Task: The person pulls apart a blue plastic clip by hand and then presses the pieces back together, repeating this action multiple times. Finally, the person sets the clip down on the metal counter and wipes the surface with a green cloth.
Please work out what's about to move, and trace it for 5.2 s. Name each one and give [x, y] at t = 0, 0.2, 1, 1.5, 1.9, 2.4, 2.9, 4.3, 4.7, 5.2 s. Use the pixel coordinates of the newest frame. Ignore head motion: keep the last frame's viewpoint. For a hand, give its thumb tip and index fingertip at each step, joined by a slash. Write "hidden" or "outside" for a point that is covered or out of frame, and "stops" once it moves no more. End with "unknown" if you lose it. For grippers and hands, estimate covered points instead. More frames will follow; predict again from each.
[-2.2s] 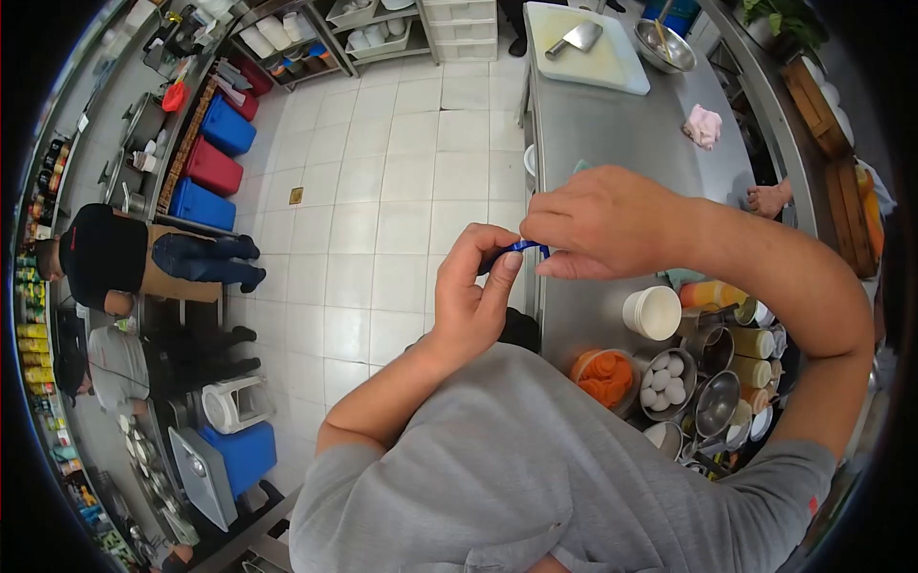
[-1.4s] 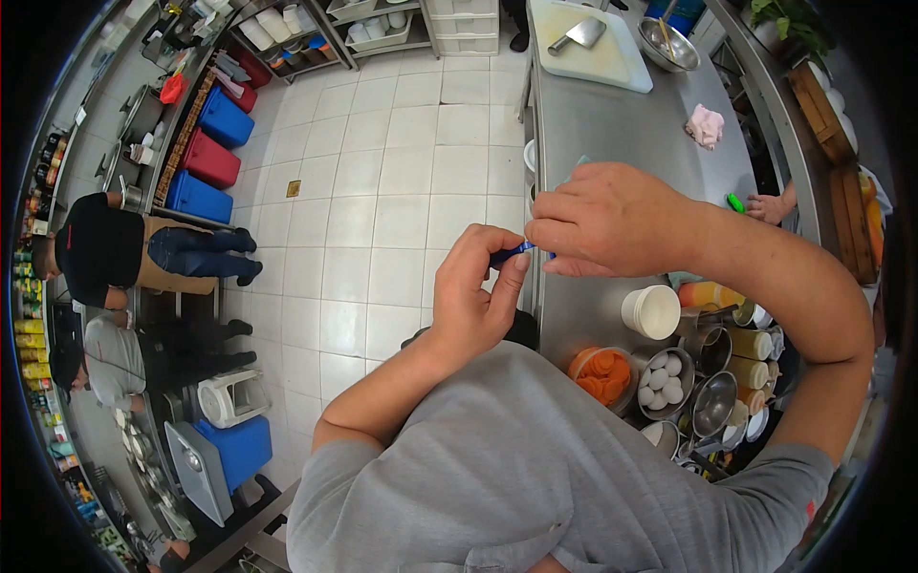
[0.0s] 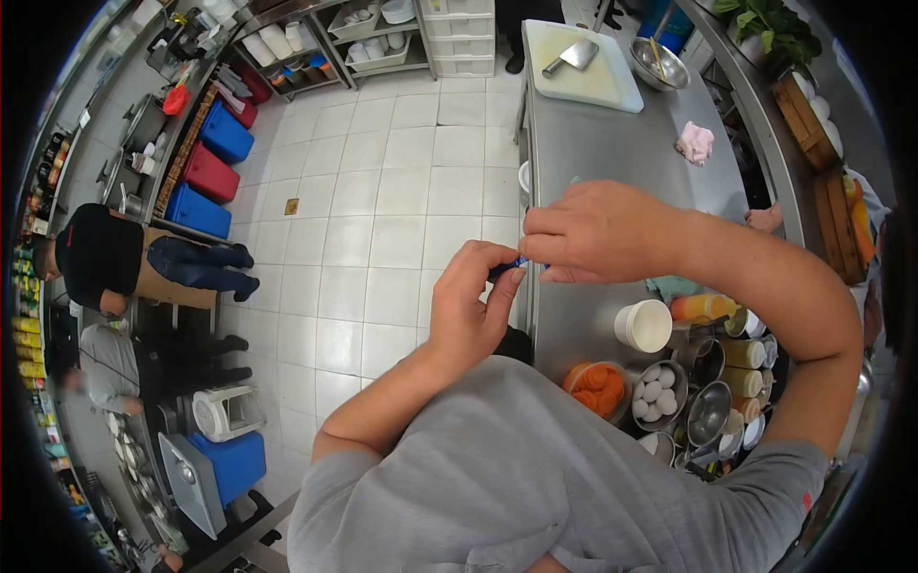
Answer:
left hand: [520, 266]/[515, 257] [520, 267]/[514, 256] [519, 264]/[519, 256] [522, 261]/[520, 265] [527, 267]/[523, 272] [525, 270]/[522, 274] [525, 273]/[520, 276] [526, 273]/[525, 272] [530, 272]/[525, 270] [536, 268]/[532, 272]

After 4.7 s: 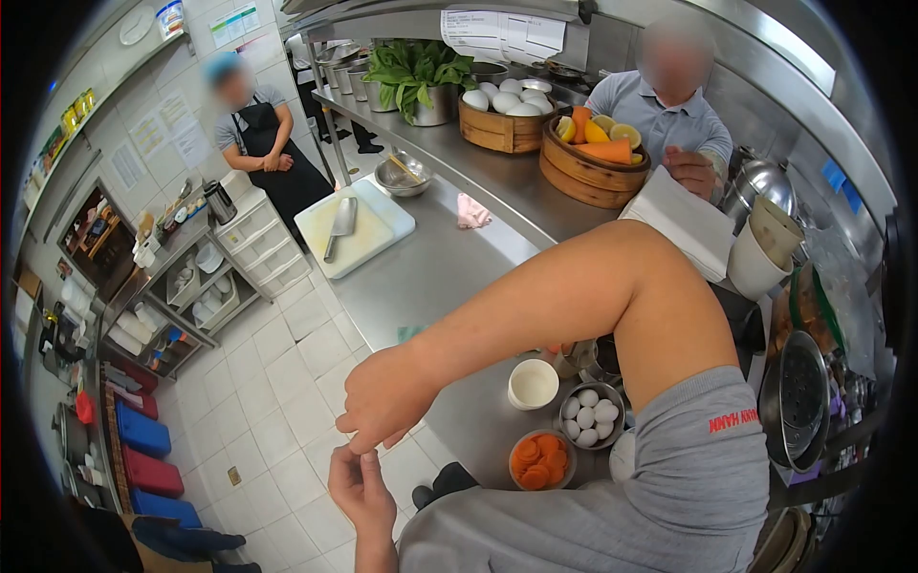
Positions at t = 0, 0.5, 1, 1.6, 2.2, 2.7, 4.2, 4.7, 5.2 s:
blue plastic clip: hidden hidden [353, 462] hidden hidden [358, 440] [355, 449] [352, 456] [353, 470]
left hand: [367, 449]/[368, 448] [368, 444]/[374, 445] [362, 448]/[362, 450] [359, 440]/[365, 442] [335, 445]/[351, 456] [355, 448]/[361, 444] [358, 450]/[370, 458] [353, 452]/[360, 456] [351, 465]/[357, 464]
right hand: [390, 444]/[372, 433] [390, 438]/[378, 428] [385, 454]/[370, 434] [391, 435]/[373, 420] [395, 433]/[378, 414] [381, 448]/[371, 429] [367, 459]/[378, 435] [364, 460]/[379, 445] [364, 473]/[377, 464]

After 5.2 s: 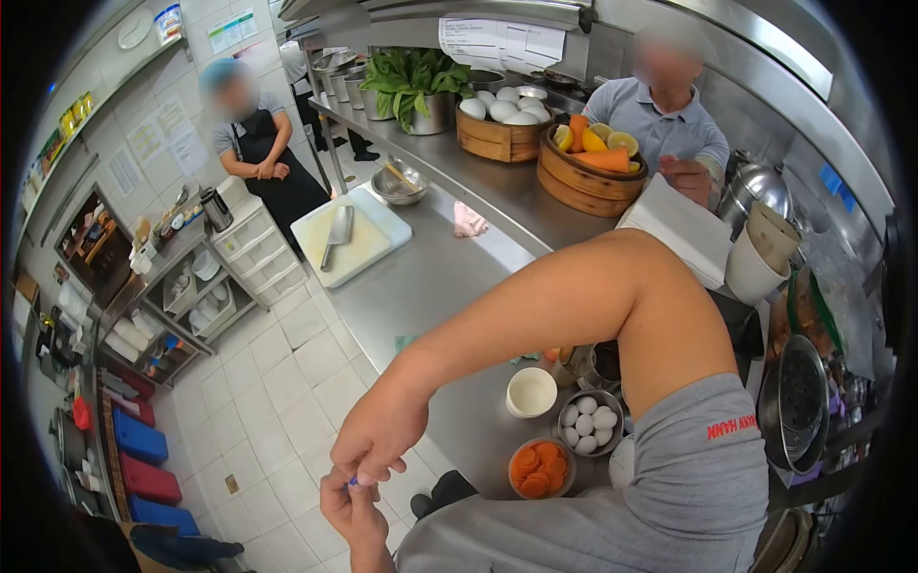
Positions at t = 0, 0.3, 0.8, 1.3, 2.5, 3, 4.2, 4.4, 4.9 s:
blue plastic clip: [353, 481] [356, 483] [342, 464] [351, 470] [352, 470] [404, 479] [359, 461] stops
left hand: [351, 476]/[356, 475] [332, 472]/[346, 470] [347, 466]/[350, 465] [360, 467]/[363, 472] [360, 467]/[360, 472] [353, 462]/[356, 452] [355, 467]/[364, 465] stops
right hand: [364, 485]/[377, 475] [368, 487]/[375, 477] [347, 471]/[362, 453] [357, 474]/[373, 458] [355, 470]/[369, 464] [412, 485]/[421, 470] [377, 469]/[370, 452] stops

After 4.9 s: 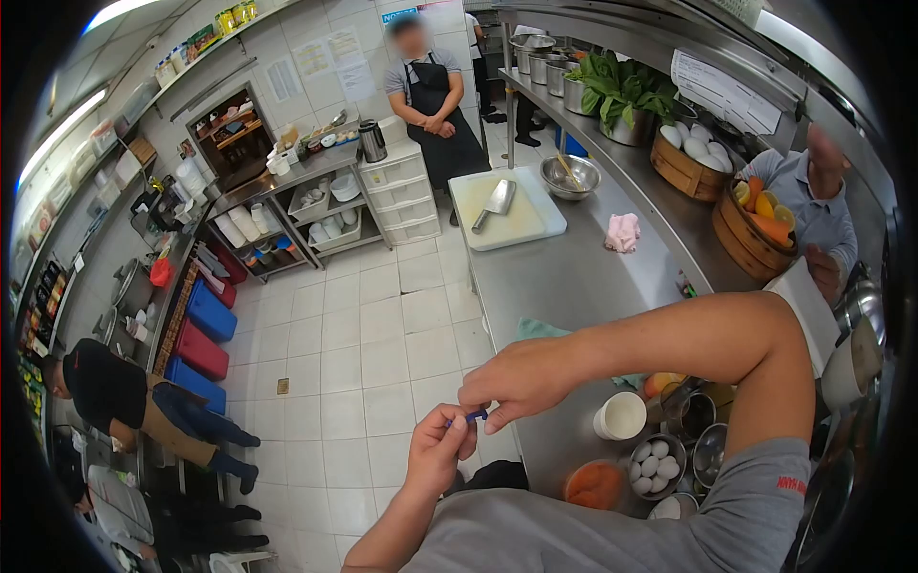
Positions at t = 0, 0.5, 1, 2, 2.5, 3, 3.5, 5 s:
blue plastic clip: [475, 414] [469, 416] [461, 419] [477, 429] [461, 401] [465, 412] [463, 419] [460, 434]
left hand: [461, 416]/[470, 419] [458, 422]/[466, 420] [466, 426]/[465, 421] [448, 411]/[452, 411] [452, 408]/[456, 423] [465, 415]/[464, 420] [466, 419]/[461, 422] [436, 408]/[440, 413]
right hand: [492, 429]/[487, 412] [488, 432]/[481, 413] [482, 433]/[483, 414] [499, 438]/[493, 424] [478, 419]/[483, 398] [485, 428]/[489, 409] [482, 431]/[489, 416] [483, 445]/[475, 436]

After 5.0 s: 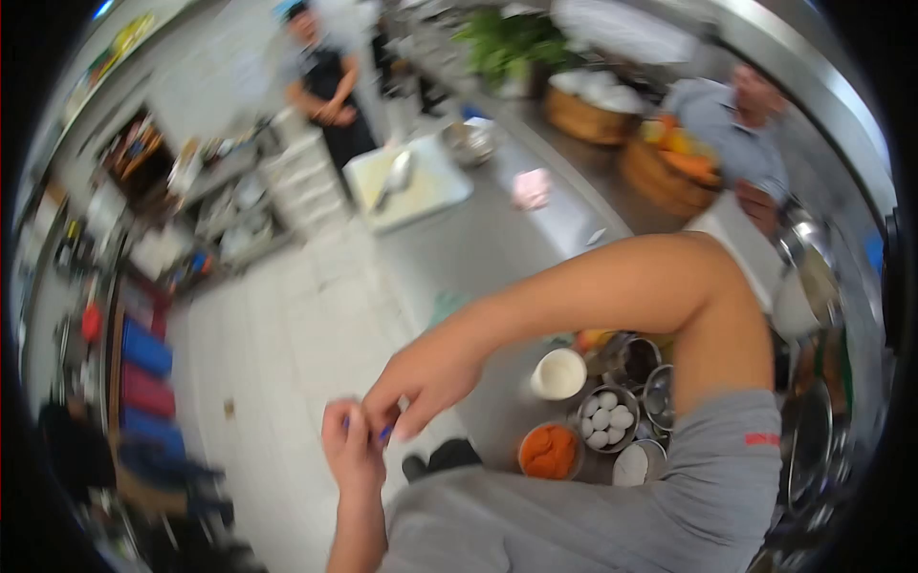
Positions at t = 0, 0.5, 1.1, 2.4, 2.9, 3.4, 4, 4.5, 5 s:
blue plastic clip: [382, 431] [366, 398] [373, 404] [375, 413] [363, 421] [356, 438] [373, 434] [375, 429] [377, 425]
left hand: [352, 408]/[359, 412] [353, 408]/[368, 411] [360, 406]/[377, 411] [372, 419]/[375, 414] [359, 416]/[372, 415] [372, 421]/[374, 423] [376, 429]/[374, 426] stops
right hand: [403, 442]/[396, 432] [393, 411]/[376, 387] [406, 411]/[382, 392] [405, 427]/[380, 405] [403, 427]/[375, 408] [405, 428]/[391, 405] [406, 440]/[386, 416] [407, 439]/[393, 410] [409, 436]/[394, 410]

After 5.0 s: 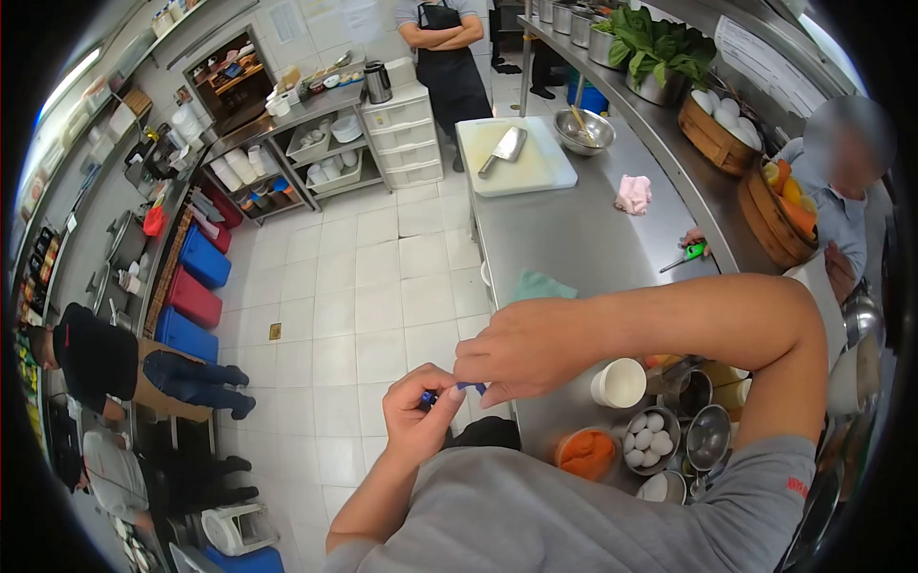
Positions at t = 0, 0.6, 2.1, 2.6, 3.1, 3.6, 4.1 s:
blue plastic clip: [459, 387] [461, 391] [462, 381] [464, 384] [468, 384] [438, 376] [445, 384]
left hand: [459, 387]/[457, 389] [460, 396]/[452, 395] [457, 383]/[458, 384] [456, 385]/[461, 387] [461, 383]/[465, 387] [457, 365]/[464, 356] [472, 373]/[475, 375]
right hand: [491, 405]/[483, 375] [483, 411]/[476, 388] [492, 399]/[472, 374] [497, 398]/[478, 374] [501, 397]/[480, 379] [501, 387]/[491, 369] [508, 378]/[493, 359]

